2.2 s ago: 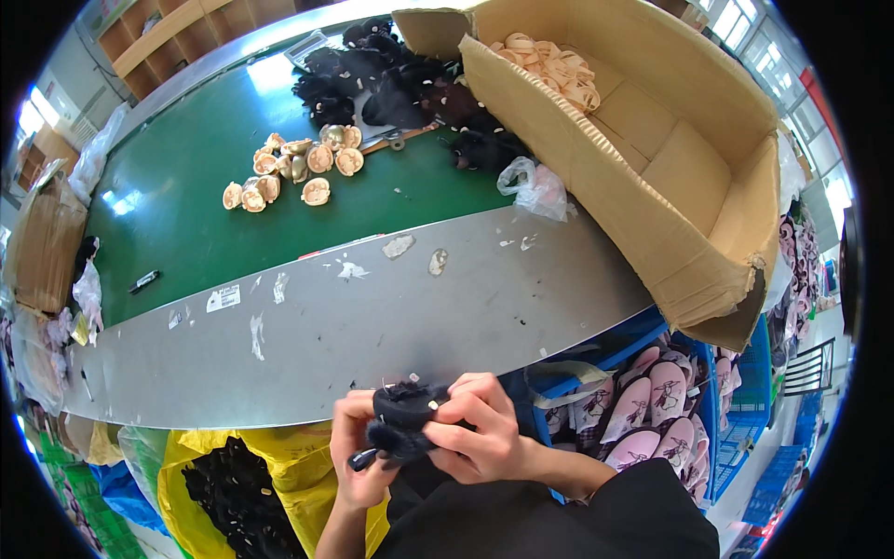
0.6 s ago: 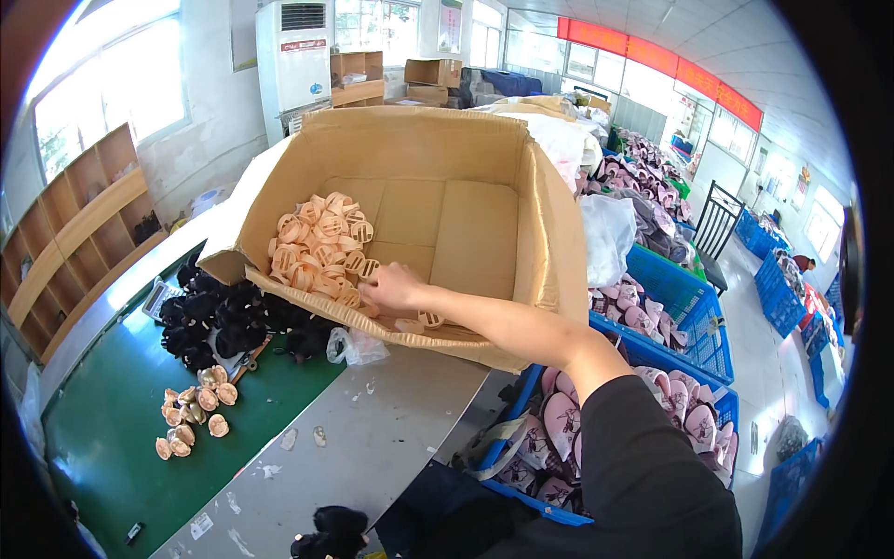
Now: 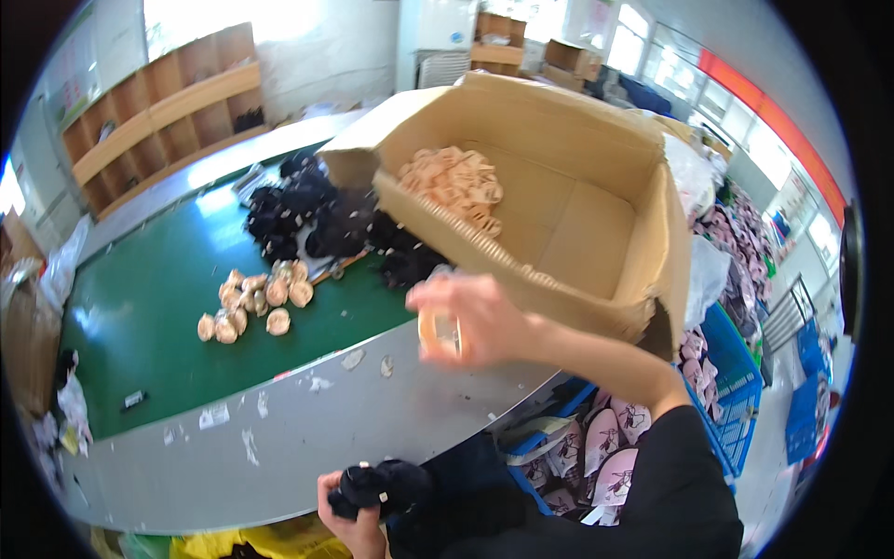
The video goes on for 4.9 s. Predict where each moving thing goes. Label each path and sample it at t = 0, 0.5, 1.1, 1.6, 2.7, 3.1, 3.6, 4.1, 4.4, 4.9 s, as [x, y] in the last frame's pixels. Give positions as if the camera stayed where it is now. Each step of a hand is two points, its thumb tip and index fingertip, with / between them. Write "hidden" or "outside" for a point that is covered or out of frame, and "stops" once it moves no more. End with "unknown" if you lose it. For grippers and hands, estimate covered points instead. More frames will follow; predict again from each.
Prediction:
black plush toy: [380, 488] [362, 504] [369, 515] [376, 514] [366, 468] [373, 461] [388, 461] [378, 461] [378, 457] [381, 468]
beige slotted plastic disc: [441, 331] [381, 484] [380, 503] [388, 497] [377, 478] [390, 471] hidden hidden hidden [399, 469]
left hand: [376, 491]/[356, 472] [380, 512]/[370, 499] [383, 523]/[384, 507] [399, 518]/[386, 499] [358, 474]/[360, 471] [382, 479]/[372, 483] [402, 476]/[392, 477] [371, 469]/[364, 474] [368, 477]/[350, 464] [390, 478]/[370, 457]
right hand: [427, 354]/[423, 301] [373, 508]/[359, 462] [402, 517]/[360, 504] [407, 516]/[372, 498] [364, 484]/[394, 467] [372, 472]/[413, 469] [401, 438]/[395, 441] [384, 466]/[388, 439] [393, 460]/[391, 435] [402, 449]/[401, 427]

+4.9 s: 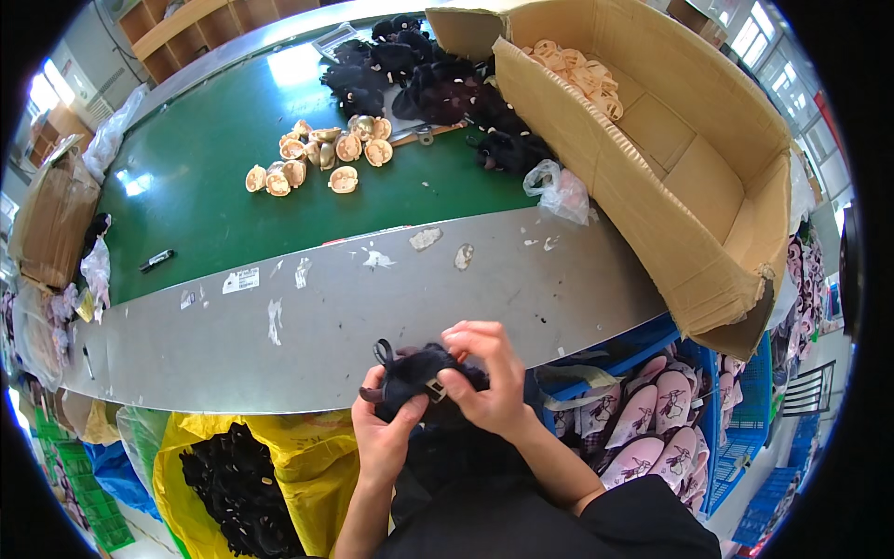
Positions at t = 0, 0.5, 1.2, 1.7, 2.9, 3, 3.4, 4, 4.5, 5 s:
black plush toy: [416, 382] [382, 408] [268, 487] hidden hidden hidden hidden hidden hidden hidden
gold plastic dome shell: [342, 179] [342, 179] [346, 177] hidden [459, 375] [447, 389] [457, 386] [456, 391] [458, 387] [460, 383]
black plush toy: [513, 151] [513, 151] [513, 151] [493, 148] [413, 413] [410, 426] [415, 425] [408, 420] [412, 425] [410, 428]
left hand: [422, 396]/[404, 363] [355, 406]/[334, 372] [264, 491]/[270, 495] [258, 495]/[250, 484] [397, 419]/[396, 378] [389, 425]/[399, 391] [372, 443]/[397, 392] [399, 438]/[399, 394] [400, 445]/[406, 397] [372, 425]/[399, 397]
right hand: [448, 364]/[455, 336] [469, 340]/[466, 334] [347, 179]/[367, 166] [508, 131]/[503, 125] [417, 388]/[421, 384] [410, 398]/[416, 396] [420, 393]/[427, 397] [417, 395]/[432, 397] [420, 390]/[441, 396] [422, 387]/[441, 397]

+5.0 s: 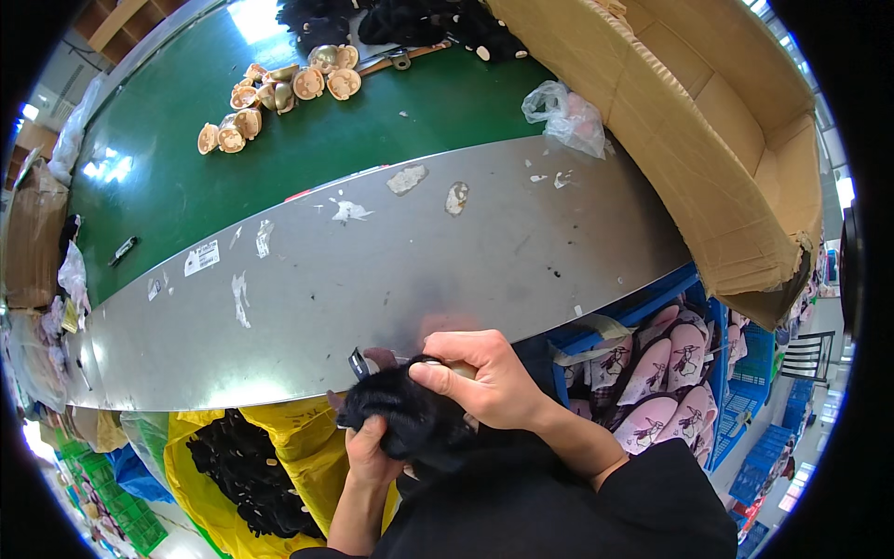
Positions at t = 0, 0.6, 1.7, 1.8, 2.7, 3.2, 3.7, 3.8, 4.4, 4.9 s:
gold plastic dome shell: [460, 370] [446, 375] [440, 380] [440, 386] [448, 386] [448, 380] [436, 387] [432, 392] [303, 435] [371, 422]
black plush toy: [405, 415] [405, 418] [389, 396] [389, 394] [413, 417] [413, 412] [403, 393] [402, 397] [304, 432] [351, 410]
left hand: [361, 412]/[392, 371] [413, 430]/[410, 381] [397, 389]/[396, 380] [401, 392]/[401, 392] [402, 411]/[406, 377] [412, 434]/[412, 382] [402, 391]/[405, 368] [401, 390]/[403, 375] [317, 437]/[296, 420] [351, 441]/[346, 406]
right hand: [414, 371]/[438, 379] [405, 365]/[421, 369] [416, 390]/[417, 354] [414, 386]/[421, 356] [431, 400]/[429, 367] [441, 403]/[431, 354] [417, 404]/[424, 358] [414, 405]/[423, 360] [297, 428]/[285, 404] [379, 427]/[352, 395]

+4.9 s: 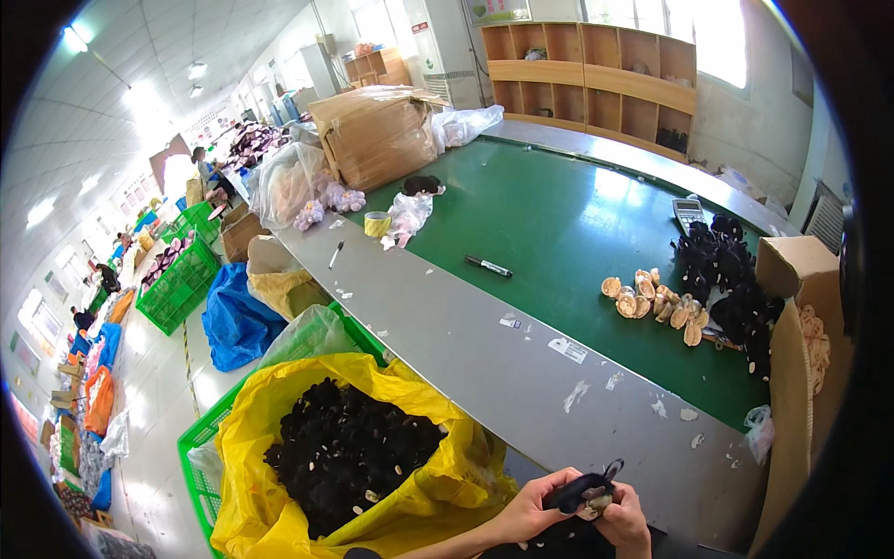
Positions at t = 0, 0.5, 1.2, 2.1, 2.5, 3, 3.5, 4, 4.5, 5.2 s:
black plush toy: [578, 496] [600, 499] [649, 535] [657, 482] [633, 479] [622, 480] [634, 492] [624, 484] [612, 486] [621, 506]
left hand: [578, 508]/[586, 491] [596, 501]/[609, 486] [636, 539]/[648, 523] [654, 491]/[651, 480] [636, 486]/[624, 478] [616, 493]/[613, 476] [621, 506]/[630, 470] [623, 501]/[630, 474] [608, 495]/[615, 464] [616, 510]/[622, 483]
right hand: [607, 509]/[583, 490] [595, 527]/[601, 493] [634, 540]/[653, 536] [653, 477]/[665, 484] [632, 480]/[652, 481] [615, 501]/[636, 487] [621, 515]/[634, 506] [806, 381]/[814, 363] [787, 391]/[785, 386] [819, 354]/[816, 354]

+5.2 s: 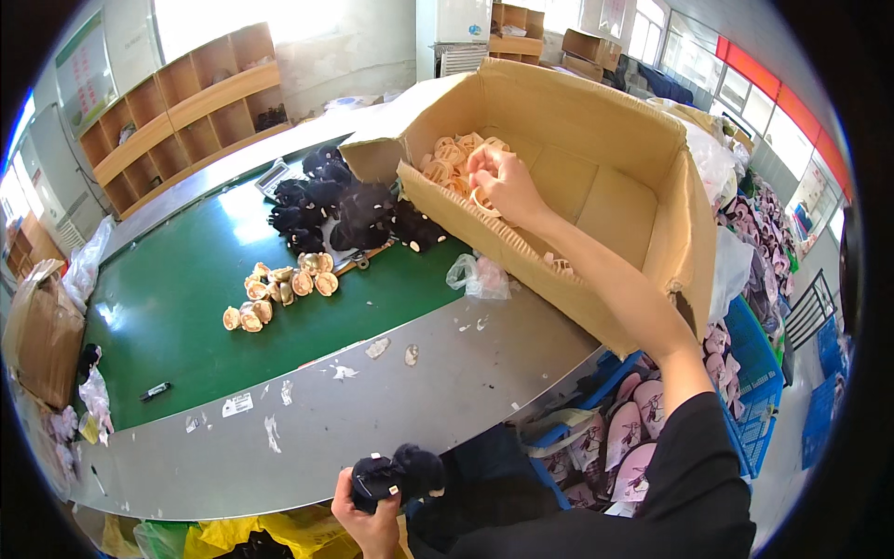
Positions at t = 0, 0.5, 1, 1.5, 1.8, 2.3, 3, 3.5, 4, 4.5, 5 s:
black plush toy: [395, 477] [378, 493] [362, 480] [374, 482] [385, 488] [388, 494] [384, 485] [375, 467] [383, 456] [387, 450] [380, 436]
beige slotted plastic disc: [485, 197] [390, 454] [388, 463] [384, 468] [397, 469] [387, 474] [399, 472] [394, 473] [400, 463] [399, 440] [392, 437]
left hand: [393, 484]/[372, 462] [390, 495]/[373, 482] [380, 484]/[366, 468] [400, 483]/[384, 469] [413, 482]/[397, 465] [411, 483]/[391, 467] [408, 484]/[366, 474] [376, 475]/[373, 461] [392, 475]/[378, 480] [392, 459]/[385, 462] [384, 448]/[377, 453]
right hand: [472, 176]/[470, 178] [391, 434]/[371, 449] [387, 472]/[378, 440] [392, 487]/[371, 450] [397, 491]/[379, 454] [392, 486]/[367, 457] [378, 422]/[393, 461] [377, 479]/[399, 457] [383, 462]/[413, 458] [395, 437]/[390, 434] [395, 409]/[391, 409]

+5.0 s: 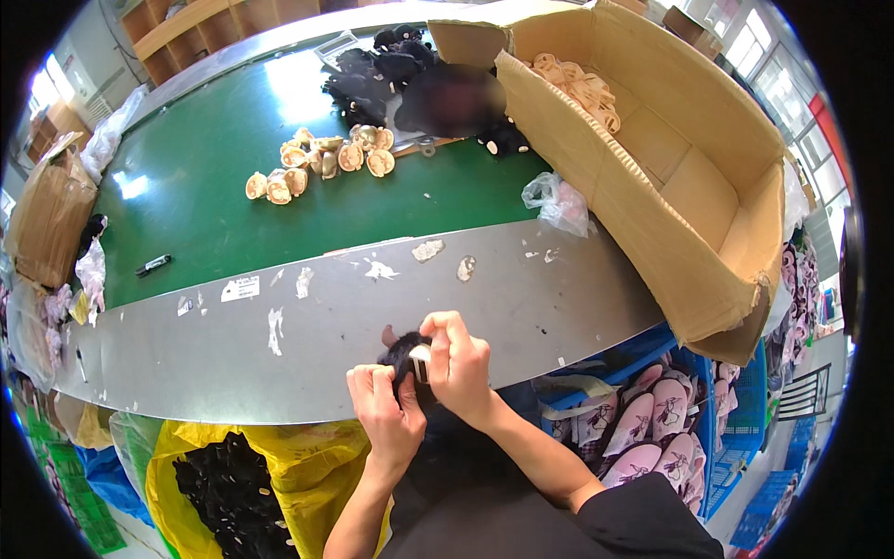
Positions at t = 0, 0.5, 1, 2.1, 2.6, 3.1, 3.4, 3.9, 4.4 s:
black plush toy: [405, 359] [416, 364] [425, 364] [395, 394] [205, 492] hidden hidden hidden hidden
gold plastic dome shell: [380, 162] [380, 162] [380, 162] [380, 162] [382, 165] [464, 144] hidden hidden hidden
black plush toy: [501, 134] [501, 134] [501, 134] [501, 134] [501, 134] [501, 134] [497, 129] [469, 141] [459, 192]
left hand: [405, 374]/[396, 379] [423, 382]/[418, 387] [433, 381]/[426, 385] [400, 395]/[374, 367] [203, 495]/[181, 494] [276, 491]/[269, 494] [279, 498]/[261, 489] [256, 457]/[245, 438] [411, 394]/[415, 364]
right hand: [433, 330]/[429, 329] [435, 329]/[430, 346] [434, 316]/[455, 344] [434, 331]/[437, 313] [373, 163]/[397, 162] [467, 133]/[470, 134] [506, 145]/[509, 126] [473, 175]/[477, 170] [463, 175]/[480, 176]

